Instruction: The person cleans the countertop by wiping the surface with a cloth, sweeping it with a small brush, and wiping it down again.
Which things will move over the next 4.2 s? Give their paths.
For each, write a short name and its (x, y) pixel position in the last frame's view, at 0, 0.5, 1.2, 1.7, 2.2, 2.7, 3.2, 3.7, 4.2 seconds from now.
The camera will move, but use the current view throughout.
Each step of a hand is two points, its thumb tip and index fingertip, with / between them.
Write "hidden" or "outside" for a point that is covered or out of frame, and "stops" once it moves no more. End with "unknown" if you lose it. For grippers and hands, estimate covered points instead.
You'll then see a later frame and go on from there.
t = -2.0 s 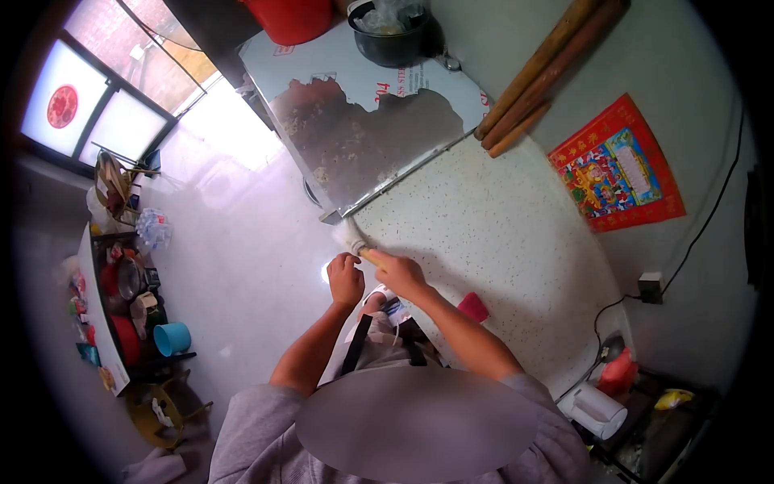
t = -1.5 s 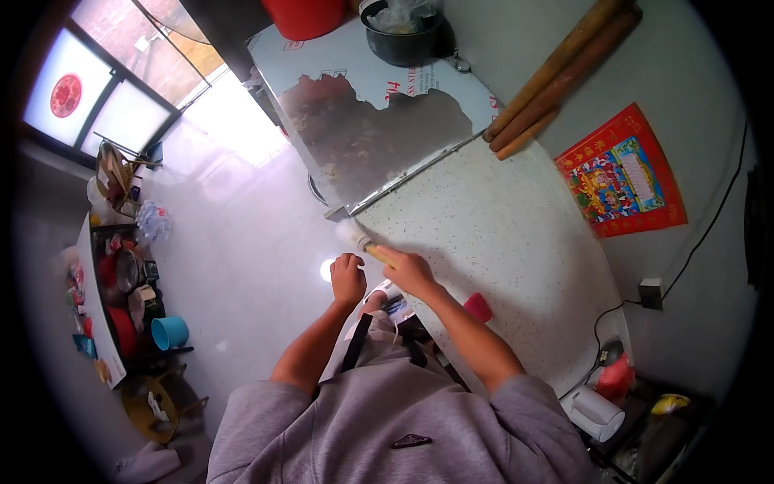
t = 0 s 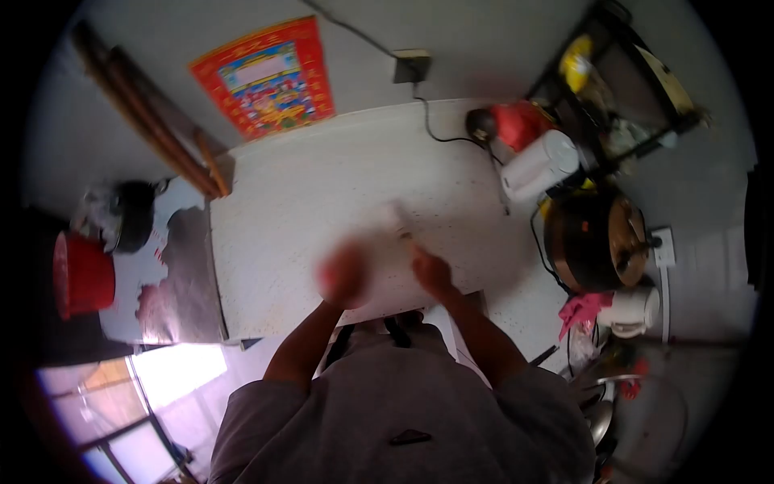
small brush with wooden handle and white bristles: (405, 237) (428, 258) (520, 318) (533, 307) (545, 310) (544, 298) (500, 271) (477, 239) (427, 217)
left hand: (363, 267)/(359, 243) (402, 263)/(412, 240) (436, 291)/(452, 270) (461, 284)/(475, 265) (470, 284)/(479, 266) (449, 278)/(460, 263) (408, 270)/(417, 252) (374, 265)/(375, 245) (338, 283)/(336, 263)
right hand: (416, 262)/(418, 242) (431, 286)/(439, 266) (506, 336)/(521, 327) (524, 330)/(536, 317) (537, 329)/(547, 319) (534, 318)/(542, 306) (495, 296)/(504, 281) (470, 266)/(483, 250) (441, 246)/(449, 229)

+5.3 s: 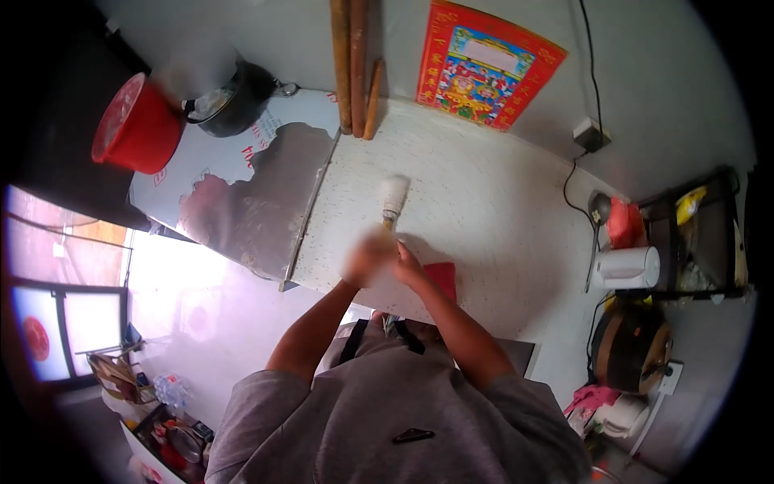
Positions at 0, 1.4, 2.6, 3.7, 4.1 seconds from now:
small brush with wooden handle and white bristles: (389, 215) (341, 173) stops
folded pink cloth: (440, 281) (440, 277) (514, 254) (475, 163) (463, 214)
left hand: (386, 256)/(386, 243) (390, 252)/(389, 230) (436, 277)/(436, 247) (449, 232)/(443, 192) (447, 217)/(435, 190)
right hand: (384, 256)/(387, 237) (422, 281)/(425, 257) (505, 254)/(509, 242) (474, 169)/(474, 152) (460, 224)/(455, 217)

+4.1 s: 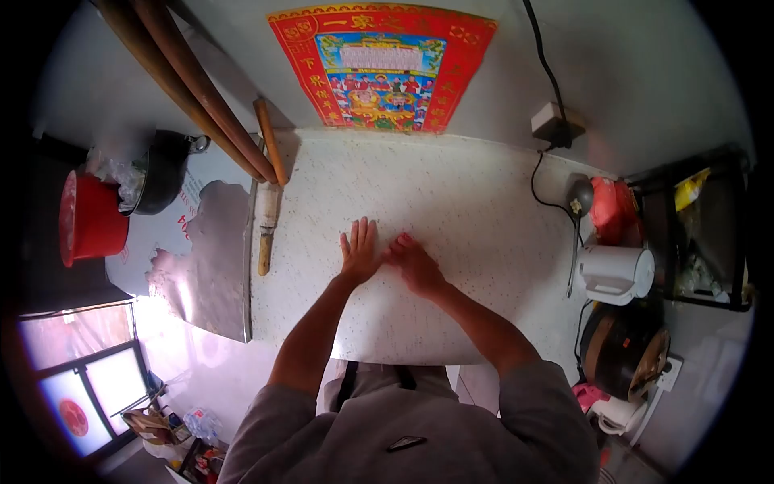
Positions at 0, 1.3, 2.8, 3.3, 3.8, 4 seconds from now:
folded pink cloth: (403, 247) (435, 300) (447, 350) (494, 337) (533, 306) (502, 304)
left hand: (388, 252)/(369, 222) (383, 350)/(367, 313) (398, 366)/(398, 337) (429, 353)/(432, 323) (455, 325)/(453, 296) (454, 327)/(450, 296)
right hand: (397, 267)/(389, 259) (440, 314)/(426, 300) (449, 359)/(442, 345) (485, 345)/(485, 336) (522, 312)/(528, 295) (497, 313)/(498, 296)

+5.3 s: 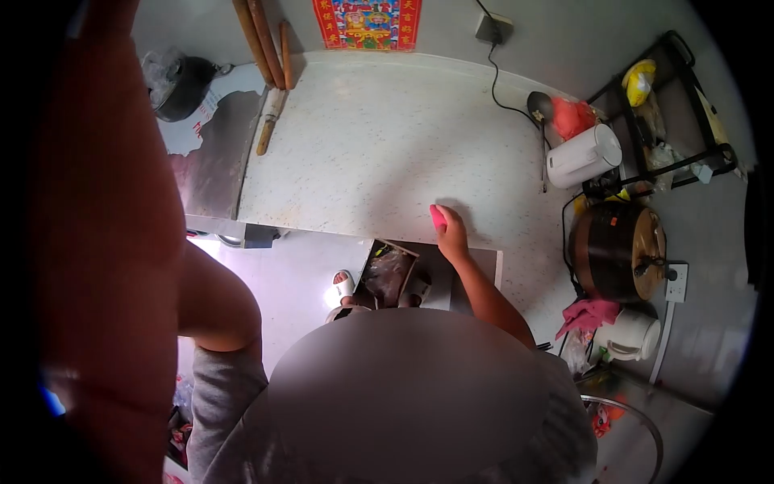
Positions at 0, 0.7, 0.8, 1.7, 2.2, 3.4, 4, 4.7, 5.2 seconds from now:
folded pink cloth: (438, 217) (429, 216) (428, 215) (442, 202) (444, 195) (441, 152) (433, 190) (431, 203) (435, 204)
right hand: (442, 223)/(437, 204) (434, 220)/(428, 204) (434, 221)/(428, 205) (419, 217)/(431, 186) (420, 210)/(430, 182) (424, 158)/(432, 142) (433, 197)/(442, 178) (439, 200)/(445, 191) (421, 214)/(436, 189)

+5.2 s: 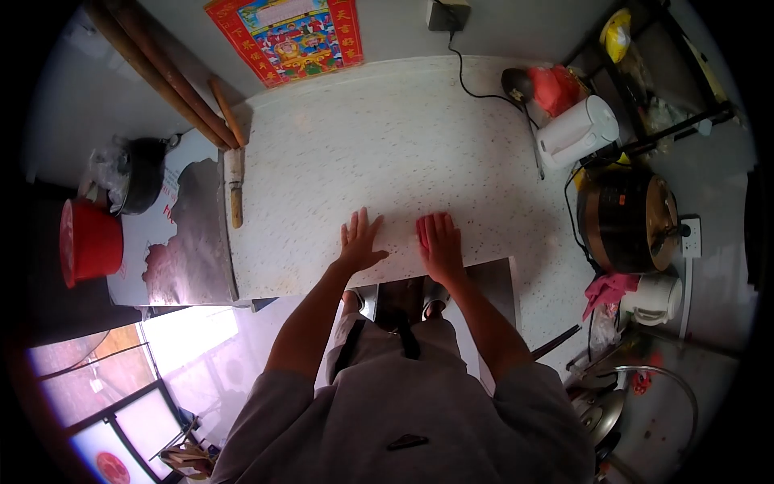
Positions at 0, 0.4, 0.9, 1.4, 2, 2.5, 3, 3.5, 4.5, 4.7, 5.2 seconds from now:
folded pink cloth: (433, 232) (448, 216) (428, 244) (478, 243) (515, 239) (420, 219) (286, 258) (270, 276) (270, 275) (302, 261) (292, 253)
left hand: (386, 257)/(379, 217) (389, 259)/(378, 217) (387, 258)/(377, 217) (442, 266)/(444, 229) (441, 268)/(443, 231) (343, 272)/(337, 245) (313, 272)/(299, 247) (300, 267)/(278, 252) (294, 273)/(278, 253) (322, 275)/(315, 251) (325, 254)/(312, 235)
right hand: (421, 245)/(430, 217) (438, 222)/(441, 201) (428, 254)/(425, 242) (477, 255)/(476, 238) (511, 248)/(521, 227) (406, 233)/(413, 208) (323, 255)/(322, 230) (343, 264)/(337, 237) (343, 265)/(336, 238) (345, 265)/(337, 239) (349, 263)/(341, 241)

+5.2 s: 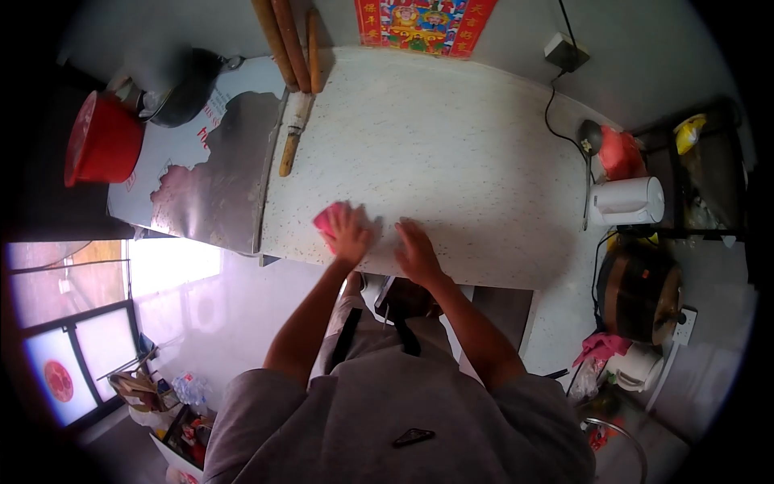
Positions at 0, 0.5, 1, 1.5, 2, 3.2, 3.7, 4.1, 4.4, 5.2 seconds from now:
folded pink cloth: (334, 221) (440, 234) (454, 214) (450, 164) (463, 201) (510, 233) (542, 217) (531, 232) (442, 260) (478, 266)
left hand: (369, 233)/(360, 209) (418, 225)/(422, 199) (431, 212)/(427, 174) (432, 211)/(429, 174) (431, 210)/(429, 172) (424, 249)/(430, 213) (425, 252)/(429, 211) (425, 252)/(431, 210) (423, 248)/(429, 209) (396, 292)/(402, 248)
right hand: (398, 251)/(397, 226) (439, 256)/(447, 225) (448, 228)/(446, 208) (439, 172)/(437, 161) (461, 211)/(454, 196) (500, 241)/(519, 219) (525, 222)/(543, 204) (510, 246)/(525, 223) (435, 281)/(435, 260) (463, 278)/(474, 258)

